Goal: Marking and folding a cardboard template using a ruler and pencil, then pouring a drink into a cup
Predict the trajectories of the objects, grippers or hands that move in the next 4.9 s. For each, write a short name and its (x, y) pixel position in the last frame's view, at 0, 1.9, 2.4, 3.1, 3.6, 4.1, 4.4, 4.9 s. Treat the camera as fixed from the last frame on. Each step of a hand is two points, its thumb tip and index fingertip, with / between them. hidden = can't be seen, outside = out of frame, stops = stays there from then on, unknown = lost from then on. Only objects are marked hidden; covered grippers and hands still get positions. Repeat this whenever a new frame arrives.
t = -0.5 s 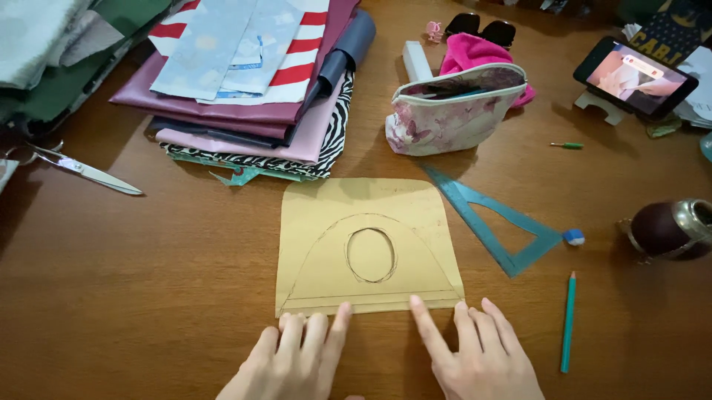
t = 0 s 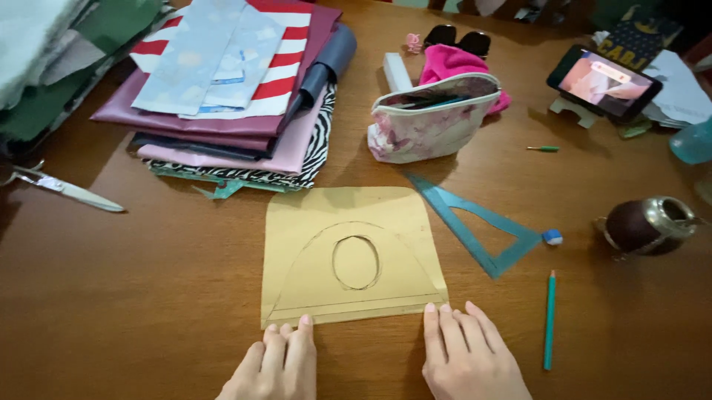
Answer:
tan cardboard template with oval cutout: (354, 257) (391, 265) (391, 265) (350, 256) (351, 259) (344, 248) (344, 229) (345, 225)
left hand: (284, 324)/(303, 320) (392, 185)/(387, 163) unknown

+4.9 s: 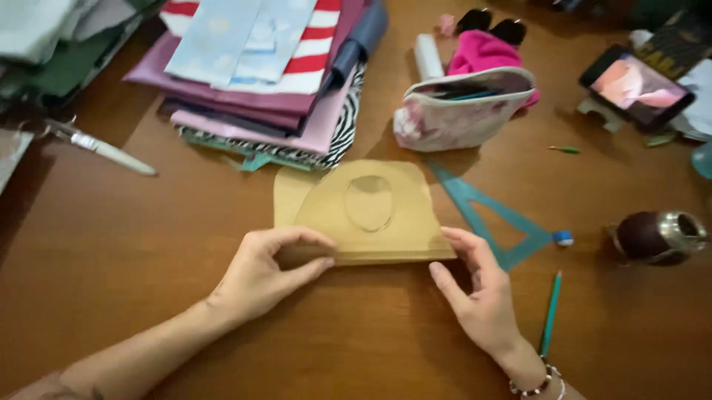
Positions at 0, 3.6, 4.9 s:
tan cardboard template with oval cutout: (363, 213) (454, 205) (454, 205)
right hand: (434, 268)/(443, 234) outside outside

